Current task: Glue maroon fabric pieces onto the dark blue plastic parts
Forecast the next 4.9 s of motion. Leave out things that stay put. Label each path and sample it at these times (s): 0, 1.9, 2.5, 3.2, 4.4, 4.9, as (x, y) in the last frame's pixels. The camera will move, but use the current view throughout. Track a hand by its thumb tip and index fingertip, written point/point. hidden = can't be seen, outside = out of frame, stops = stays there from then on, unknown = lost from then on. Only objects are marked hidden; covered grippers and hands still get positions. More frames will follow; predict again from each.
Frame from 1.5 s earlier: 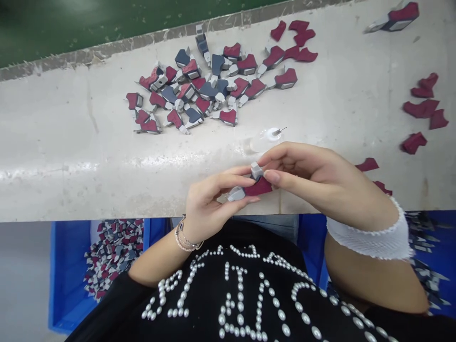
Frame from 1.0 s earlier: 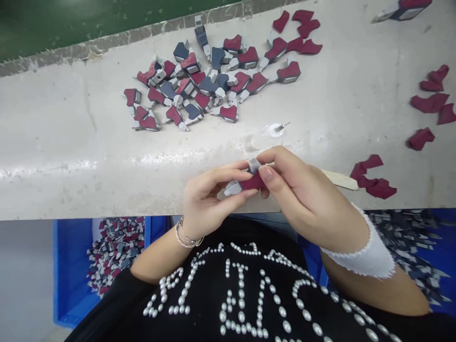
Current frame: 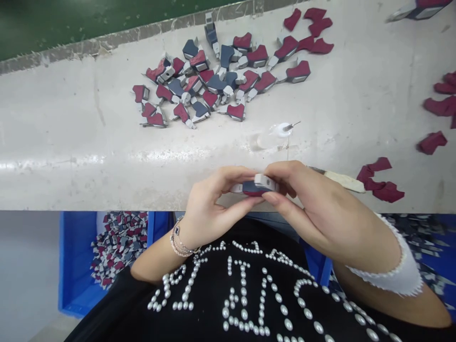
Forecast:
clear glue bottle: (280, 132) (262, 140) (364, 110) stops
bunch of maroon and blue parts: (214, 78) (214, 78) (220, 75) (205, 95) hidden hidden
left hand: (258, 203)/(259, 179) (104, 236)/(80, 245) (212, 116)/(201, 46) (193, 109)/(184, 70) (60, 192)/(68, 159) (115, 215)/(112, 213)
right hand: (266, 193)/(262, 186) (248, 154)/(261, 134) (336, 163)/(364, 124) (205, 102)/(202, 69) unknown

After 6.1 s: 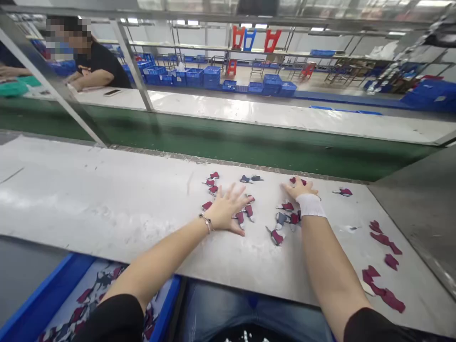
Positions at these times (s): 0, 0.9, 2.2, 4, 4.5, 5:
handful of maroon and blue parts: (244, 209) (256, 189) (110, 298) hidden hidden hidden
handful of maroon and blue parts: (285, 220) (270, 234) (201, 231) hidden hidden hidden
left hand: (244, 234)/(250, 197) (260, 195)/(264, 192) (106, 296)/(106, 292) (235, 223)/(223, 210) (60, 280)/(109, 259) (115, 292)/(107, 287)
right hand: (283, 185)/(296, 180) (275, 231)/(279, 208) (161, 281)/(166, 259) (242, 222)/(240, 211) unknown

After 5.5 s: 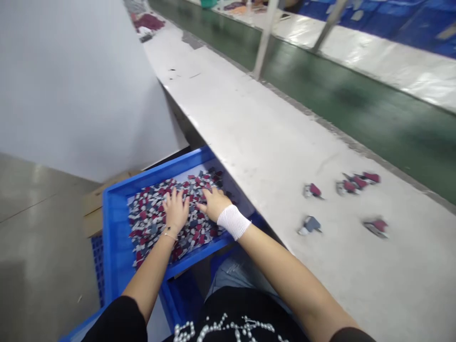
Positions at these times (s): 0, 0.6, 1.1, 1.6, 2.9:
handful of maroon and blue parts: (356, 182) (356, 182) (372, 175) (326, 188) hidden
left hand: (189, 196)/(186, 190) (325, 202)/(326, 194) (380, 190)/(390, 183) (338, 208)/(334, 195) unknown
right hand: (202, 201)/(208, 191) outside (362, 214)/(368, 209) (338, 198)/(341, 185) (238, 257)/(242, 233)

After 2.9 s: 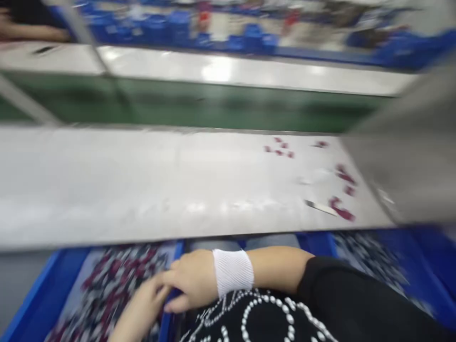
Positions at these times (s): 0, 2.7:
right hand: (163, 313)/(161, 280) (416, 326)/(404, 323)

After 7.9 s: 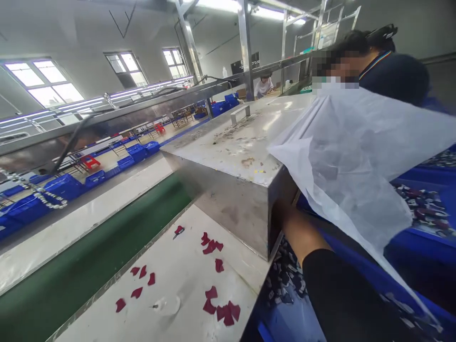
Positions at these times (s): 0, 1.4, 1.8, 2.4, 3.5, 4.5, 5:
clear glue bottle: (167, 305) (167, 305) (167, 305) (167, 305) (154, 299) (169, 288) (174, 286)
handful of maroon pieces: hidden hidden hidden (337, 341) (198, 309) stops

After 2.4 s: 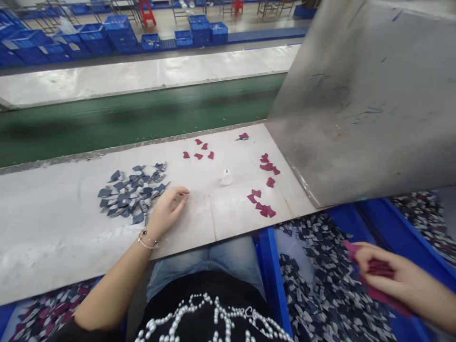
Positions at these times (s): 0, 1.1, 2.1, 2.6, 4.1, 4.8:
clear glue bottle: (227, 178) (235, 163) (248, 165) (248, 167) (213, 168) (204, 167)
handful of maroon pieces: (376, 276) (245, 191) stops
dark blue plastic part: hidden (177, 186) (200, 186) (200, 186) (181, 188) (171, 177)
left hand: (186, 195)/(189, 192) (178, 192)/(178, 182) (200, 148)/(203, 142) (195, 132)/(202, 135) (185, 195)/(188, 186) (168, 180)/(174, 175)
right hand: (360, 267)/(371, 271) (226, 166)/(234, 161) (242, 162)/(244, 164) (241, 164)/(243, 166) (215, 166)/(211, 166) (200, 180)/(195, 168)

